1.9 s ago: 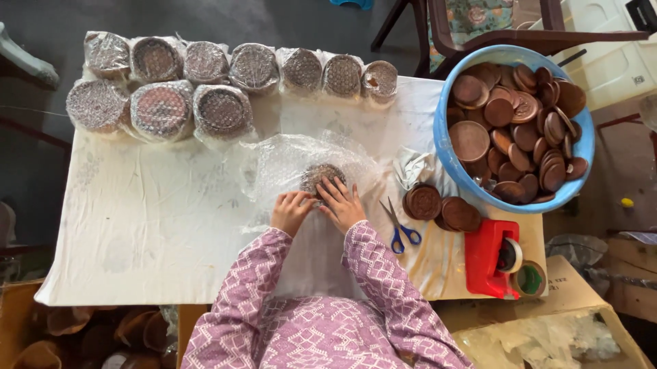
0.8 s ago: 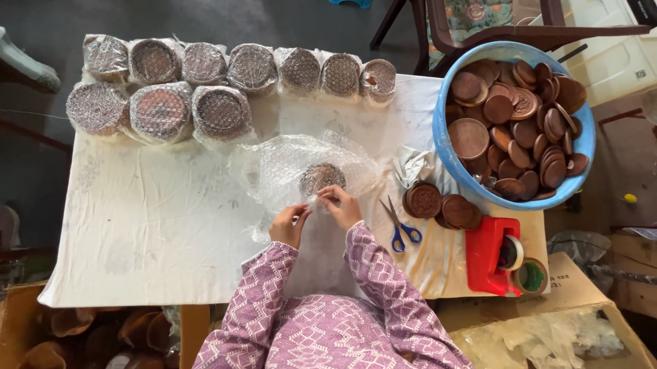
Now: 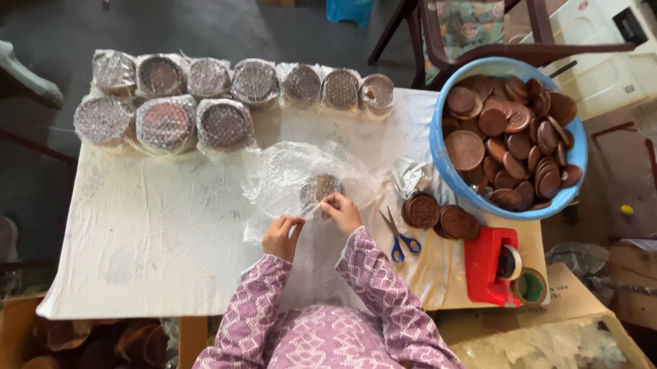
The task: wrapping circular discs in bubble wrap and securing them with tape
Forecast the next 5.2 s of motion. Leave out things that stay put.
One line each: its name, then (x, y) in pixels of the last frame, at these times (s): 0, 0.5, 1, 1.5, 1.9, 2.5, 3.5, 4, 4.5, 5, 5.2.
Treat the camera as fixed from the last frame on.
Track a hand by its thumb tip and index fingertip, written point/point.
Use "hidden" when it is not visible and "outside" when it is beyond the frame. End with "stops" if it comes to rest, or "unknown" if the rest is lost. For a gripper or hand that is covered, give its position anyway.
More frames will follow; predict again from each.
clear bubble wrap sheet: (306, 187) (309, 185) (307, 188) (306, 189) (303, 188) (312, 188) (305, 199) (303, 200) (302, 204) stops
left hand: (301, 223)/(300, 221) (313, 223)/(310, 220) (320, 226)/(317, 223) (318, 226)/(315, 223) (318, 228)/(315, 225) (308, 226)/(304, 224) (288, 248)/(284, 235) (281, 254)/(290, 242) (285, 271)/(281, 260) (246, 213)/(229, 209) (249, 211)/(237, 203)
right hand: (323, 201)/(323, 202) (321, 209)/(324, 198) (333, 206)/(329, 199) (330, 209)/(327, 205) (331, 204)/(327, 201) (337, 213)/(335, 206) (352, 235)/(347, 231) (304, 227)/(298, 206) (311, 220)/(304, 196) (331, 209)/(341, 187) (311, 211)/(311, 186)

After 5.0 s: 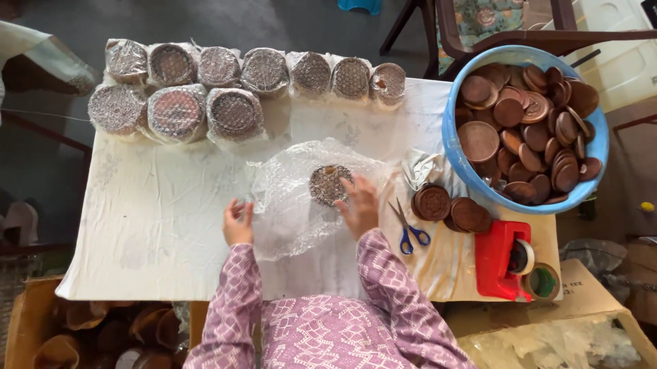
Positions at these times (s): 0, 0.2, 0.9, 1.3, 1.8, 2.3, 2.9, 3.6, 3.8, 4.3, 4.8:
clear bubble wrap sheet: (312, 197) (311, 196) (305, 197) (303, 198) (304, 198) (305, 196) (303, 196) (295, 187) (295, 187) (301, 186) (301, 186)
left hand: (252, 204)/(235, 199) (255, 202)/(243, 194) (252, 167)/(248, 167) (256, 172)/(259, 171) (250, 170)/(252, 169) (266, 176)/(266, 175) (247, 186)/(248, 183) (182, 192)/(168, 191) (273, 197)/(254, 180) (292, 168)/(291, 165) (291, 171)/(289, 170)
right hand: (336, 201)/(346, 178) (315, 203)/(316, 177) (304, 185)/(305, 161) (285, 175)/(291, 170) (289, 173)/(297, 169) (283, 168)/(284, 165) (297, 159)/(298, 158) (323, 184)/(333, 156) (324, 185)/(332, 158) (298, 178)/(300, 167) (300, 179)/(299, 166)

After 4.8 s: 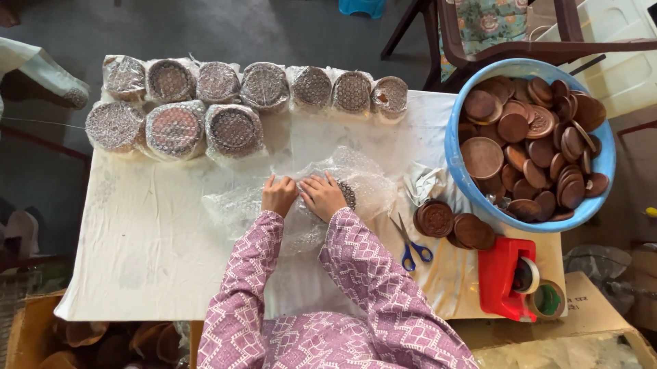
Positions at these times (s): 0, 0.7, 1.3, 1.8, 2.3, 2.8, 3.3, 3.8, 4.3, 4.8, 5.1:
clear bubble wrap sheet: (303, 202) (304, 204) (303, 201) (305, 198) (304, 199) (305, 202) (304, 201) (305, 204) (309, 212) (309, 220) (310, 223)
left hand: (293, 186)/(291, 185) (301, 190)/(296, 192) (287, 180)/(285, 182) (303, 191)/(301, 190) (296, 185)/(291, 187) (294, 183)/(290, 185) (295, 184)/(291, 185) (289, 178)/(284, 180) (311, 188)/(309, 187) (313, 202)/(314, 199) (301, 207)/(303, 204)
right hand: (302, 195)/(301, 182) (307, 196)/(304, 188) (307, 196)/(303, 187) (309, 197)/(306, 190) (309, 199)/(303, 186) (308, 199)/(303, 186) (308, 199)/(303, 188) (310, 200)/(303, 189) (316, 198)/(321, 193) (325, 213)/(330, 214) (320, 219)/(325, 222)

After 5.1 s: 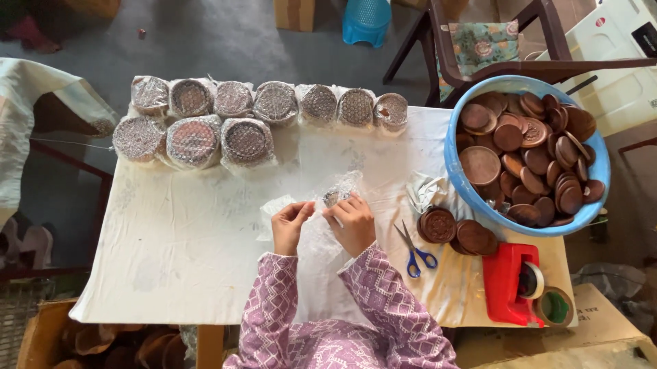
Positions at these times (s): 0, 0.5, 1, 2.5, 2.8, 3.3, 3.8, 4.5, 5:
left hand: (308, 206)/(310, 204) (318, 221)/(320, 219) (317, 212)/(315, 207) (282, 196)/(278, 196) (296, 202)/(293, 202) (326, 209)/(308, 184) (339, 211)/(338, 212) (335, 222)/(335, 222) (333, 218)/(333, 217)
right hand: (325, 213)/(330, 215) (345, 210)/(342, 188) (324, 220)/(338, 206) (327, 225)/(335, 222) (320, 221)/(328, 206) (328, 200)/(326, 195) (344, 195)/(344, 192) (442, 201)/(447, 197) (509, 218)/(507, 220)

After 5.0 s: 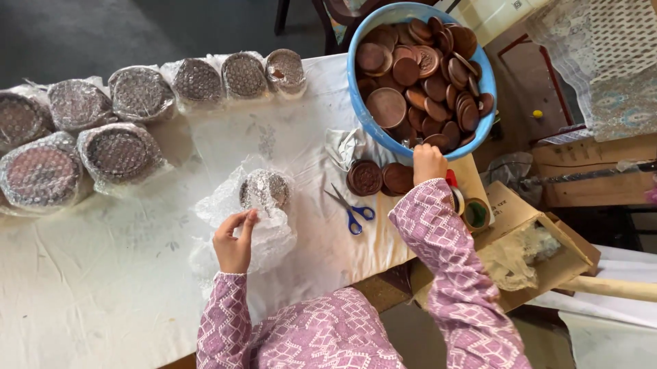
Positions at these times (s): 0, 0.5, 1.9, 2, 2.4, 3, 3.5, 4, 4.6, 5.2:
clear bubble wrap sheet: (248, 219) (239, 221) (236, 199) (225, 198) (214, 214) (182, 211) (179, 219) (217, 222) (221, 220) (206, 221)
round wooden disc set in holder: (265, 193) (265, 193) (265, 193) (265, 193) (265, 193) (255, 199) (289, 197) (274, 202) (273, 196) (268, 203)
left hand: (253, 213)/(253, 211) (250, 212)/(250, 209) (125, 185)/(67, 184) (176, 205)/(136, 203) (306, 242)/(272, 200) (233, 206)/(231, 186) (257, 216)/(251, 191) (326, 240)/(316, 214) (260, 244)/(230, 224) (245, 215)/(237, 187)
right hand: (419, 152)/(417, 154) (338, 180)/(339, 166) (320, 163)/(322, 168) (318, 177)/(321, 180) (314, 208)/(319, 197) (249, 221)/(272, 178) (277, 217)/(293, 182) (268, 234)/(275, 185) (267, 220)/(275, 180) (263, 229)/(269, 186)

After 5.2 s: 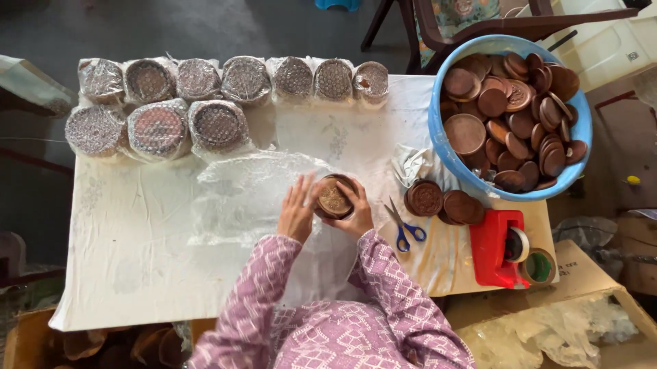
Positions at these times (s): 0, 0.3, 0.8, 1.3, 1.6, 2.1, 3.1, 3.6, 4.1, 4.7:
clear bubble wrap sheet: (275, 199) (284, 202) (287, 214) (294, 208) (299, 200) (297, 200) (292, 201) (290, 201) (309, 191) (320, 189)
round wooden disc set in holder: (335, 197) (338, 196) (321, 206) (315, 214) (316, 197) (314, 196) (312, 194) (312, 194) (319, 194) (325, 189)
left hand: (311, 202)/(311, 175) (324, 209)/(336, 194) (322, 227)/(315, 204) (309, 220)/(306, 208) (309, 199)/(304, 197) (307, 196)/(301, 192) (279, 184)/(276, 178) (278, 228)/(258, 231) (306, 184)/(293, 177) (303, 224)/(279, 210)
right hand: (324, 220)/(339, 182) (329, 220)/(339, 182) (347, 202)/(344, 187) (337, 199)/(340, 171) (340, 190)/(341, 168) (340, 194)/(340, 168) (344, 165)/(352, 160) (321, 168)/(329, 144) (325, 184)/(340, 178) (365, 215)/(365, 213)

